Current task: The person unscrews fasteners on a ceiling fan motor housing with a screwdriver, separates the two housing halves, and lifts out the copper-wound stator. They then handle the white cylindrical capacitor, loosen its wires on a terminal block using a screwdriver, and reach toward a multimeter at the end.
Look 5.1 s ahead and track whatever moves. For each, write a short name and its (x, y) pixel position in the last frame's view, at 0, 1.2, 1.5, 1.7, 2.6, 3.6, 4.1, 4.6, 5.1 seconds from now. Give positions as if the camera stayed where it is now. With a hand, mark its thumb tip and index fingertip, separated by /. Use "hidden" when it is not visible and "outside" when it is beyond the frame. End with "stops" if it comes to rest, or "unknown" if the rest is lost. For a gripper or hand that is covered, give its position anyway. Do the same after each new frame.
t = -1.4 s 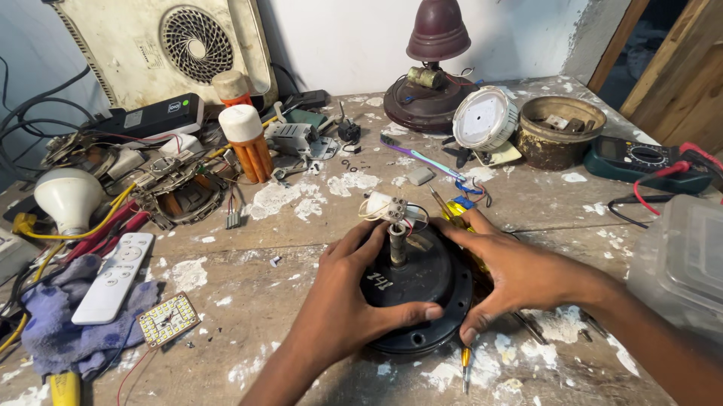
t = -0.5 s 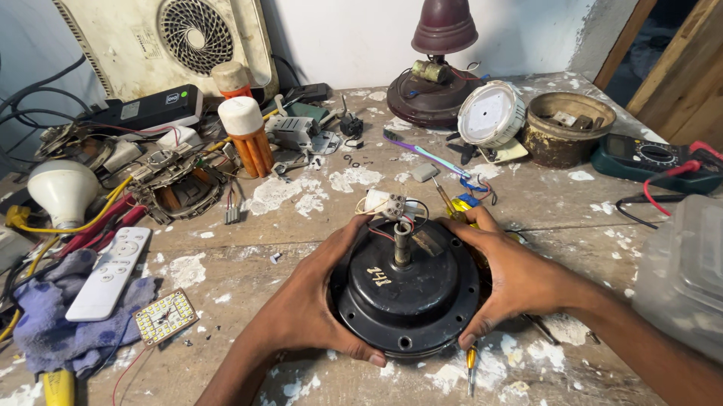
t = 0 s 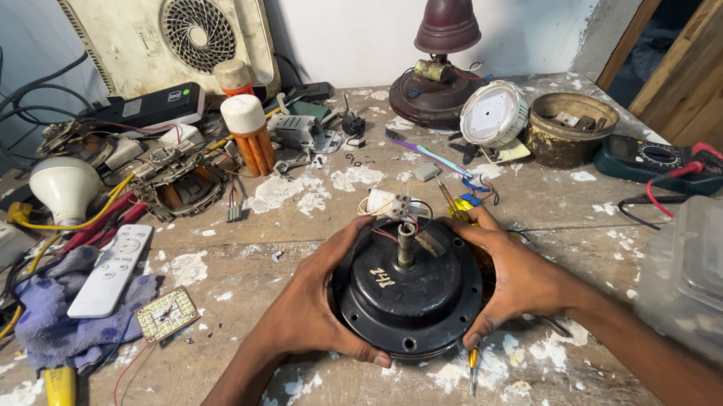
black fan motor housing with stator: (409, 284) (409, 276) (434, 288) (447, 289) (477, 325) (488, 323) (484, 313) (481, 311) (477, 293)
small yellow screwdriver: (456, 210) (456, 210) (544, 242) (582, 249) (599, 394) (559, 381) (562, 367) (562, 364) (553, 356)
left hand: (381, 362)/(368, 217) (378, 346)/(370, 215) (403, 362)/(409, 242) (417, 365)/(416, 245) outside/(429, 277) outside/(438, 279) (465, 392)/(435, 275) (464, 386)/(432, 277) (463, 359)/(426, 265)
right hand: (468, 349)/(427, 227) (470, 350)/(437, 224) (525, 282)/(503, 238) (584, 277)/(561, 245) outside outside outside/(607, 396) outside/(609, 394) outside/(598, 381)

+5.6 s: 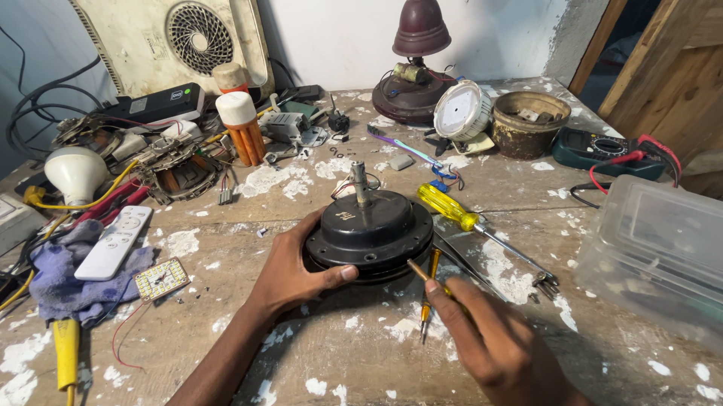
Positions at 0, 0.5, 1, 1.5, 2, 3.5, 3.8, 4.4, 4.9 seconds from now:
black fan motor housing with stator: (369, 229) (368, 224) (360, 221) (348, 228) (338, 231) (353, 220) (351, 219) (355, 216) (353, 211)
small yellow screwdriver: (436, 285) (430, 276) (407, 277) (379, 277) (381, 285) (402, 281) (402, 282) (406, 271) (395, 261)
left hand: (351, 275)/(335, 211) (347, 275)/(332, 201) (347, 276)/(337, 196) (337, 288)/(309, 192) (324, 289)/(300, 198) (350, 274)/(309, 192) (350, 272)/(312, 190) (354, 268)/(329, 188) (354, 261)/(321, 187)
right hand: (466, 317)/(438, 284) (465, 314)/(437, 277) (435, 319)/(413, 283) (421, 301)/(388, 282) (420, 320)/(383, 292) (431, 319)/(417, 293) (426, 317)/(415, 293) (444, 301)/(411, 276) (435, 287)/(413, 275)

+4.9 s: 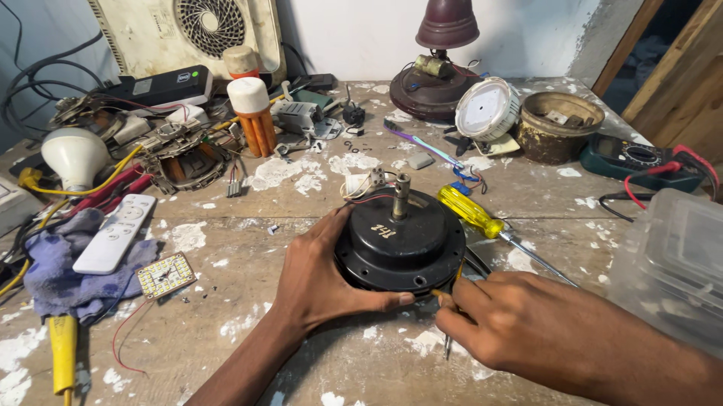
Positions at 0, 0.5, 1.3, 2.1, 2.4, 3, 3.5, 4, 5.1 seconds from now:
black fan motor housing with stator: (401, 239) (400, 247) (400, 237) (383, 237) (388, 237) (388, 229) (384, 215) (404, 227) (389, 191)
small yellow screwdriver: (445, 298) (447, 320) (458, 301) (420, 300) (488, 295) (455, 156) (438, 160) (462, 141) (462, 141)
left hand: (403, 302)/(360, 206) (406, 311)/(357, 214) (407, 300)/(367, 209) (385, 298)/(347, 210) (390, 295)/(348, 207) (369, 297)/(338, 195) (389, 209)/(376, 162) (433, 161)/(429, 157) (372, 115)/(398, 137)
right hand: (496, 335)/(467, 317) (495, 366)/(466, 330) (507, 323)/(464, 296) (433, 320)/(433, 293) (486, 309)/(470, 286) (463, 169)/(459, 152) (446, 160)/(446, 143) (449, 278)/(419, 180) (432, 225)/(426, 154)

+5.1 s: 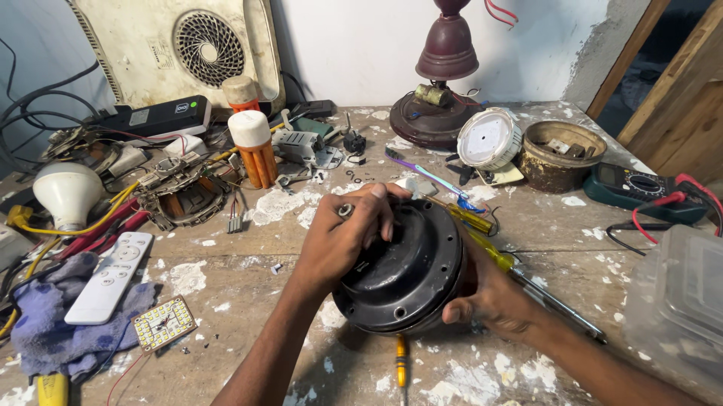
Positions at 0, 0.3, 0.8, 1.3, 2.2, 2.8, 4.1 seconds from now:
black fan motor housing with stator: (400, 265) (423, 269) (433, 263) (432, 264) (436, 275) (446, 278) (453, 282)
round black motor cover: hidden hidden (479, 278) (470, 279) (479, 288) (486, 292) (490, 292)
left hand: (380, 186)/(408, 203) (404, 186)/(412, 242) (380, 174)/(369, 240) (379, 188)/(372, 238) (385, 192)/(377, 247) (409, 215)/(411, 210) (384, 253)/(395, 234)
right hand: (453, 317)/(436, 213) (506, 282)/(430, 253) (521, 274)/(431, 244) (485, 275)/(443, 230) (494, 278)/(437, 262) (504, 278)/(447, 264) (515, 275)/(455, 259)

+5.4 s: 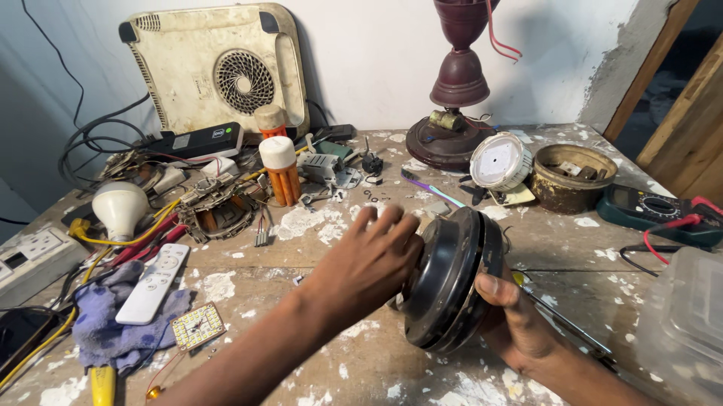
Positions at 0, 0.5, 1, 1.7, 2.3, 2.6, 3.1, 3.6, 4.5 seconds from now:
black fan motor housing with stator: (441, 276) (430, 286) (428, 283) (419, 272) (417, 294) (435, 305) (423, 306) (400, 279) (395, 290)
round black motor cover: (477, 288) (466, 293) (466, 284) (448, 278) (438, 299) (453, 305) (441, 313) (429, 322) (478, 316)
left hand: (401, 268)/(410, 237) (399, 259)/(402, 254) (401, 265)/(404, 246) (400, 267)/(413, 225) (413, 288)/(414, 252) (434, 295)/(437, 259) (419, 287)/(429, 261) (365, 264)/(367, 270) (343, 270)/(347, 257)
right hand: (494, 281)/(456, 251) (468, 314)/(476, 227) (440, 352)/(490, 211) (424, 347)/(457, 216) (422, 380)/(454, 247) (445, 366)/(474, 244) (426, 356)/(468, 261) (416, 370)/(460, 273) (522, 259)/(516, 274)

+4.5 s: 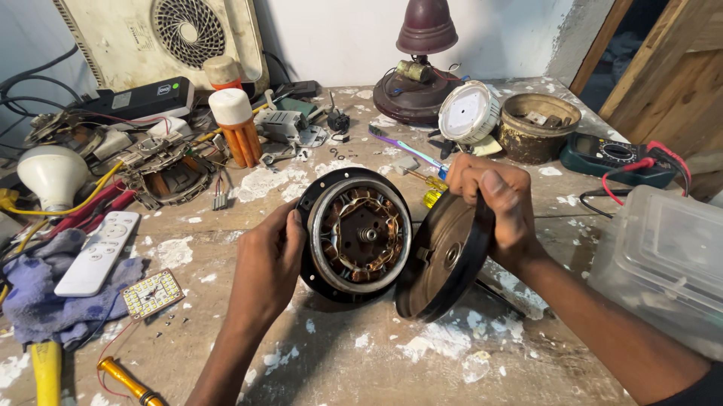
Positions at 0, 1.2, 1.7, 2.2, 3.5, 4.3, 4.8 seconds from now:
black fan motor housing with stator: (357, 235) (300, 188) (256, 129) (276, 149) (305, 152) (323, 173) (321, 165)
round black motor cover: (445, 255) (408, 258) (359, 268) (340, 271) stops
large yellow-handled screwdriver: (436, 201) (436, 201) (436, 201) (439, 212) (390, 190) (390, 190) hidden
left hand: (296, 215)/(301, 202) (267, 183)/(261, 171) (221, 131)/(228, 119) (242, 148)/(249, 138) (272, 148)/(260, 129) (322, 167)/(302, 136) (263, 132)/(309, 150)
right hand: (493, 179)/(485, 205) (434, 276)/(480, 241) (386, 346)/(428, 284) (411, 224)/(425, 216) (342, 227)/(363, 106) (326, 242)/(313, 116) (318, 230)/(296, 100)

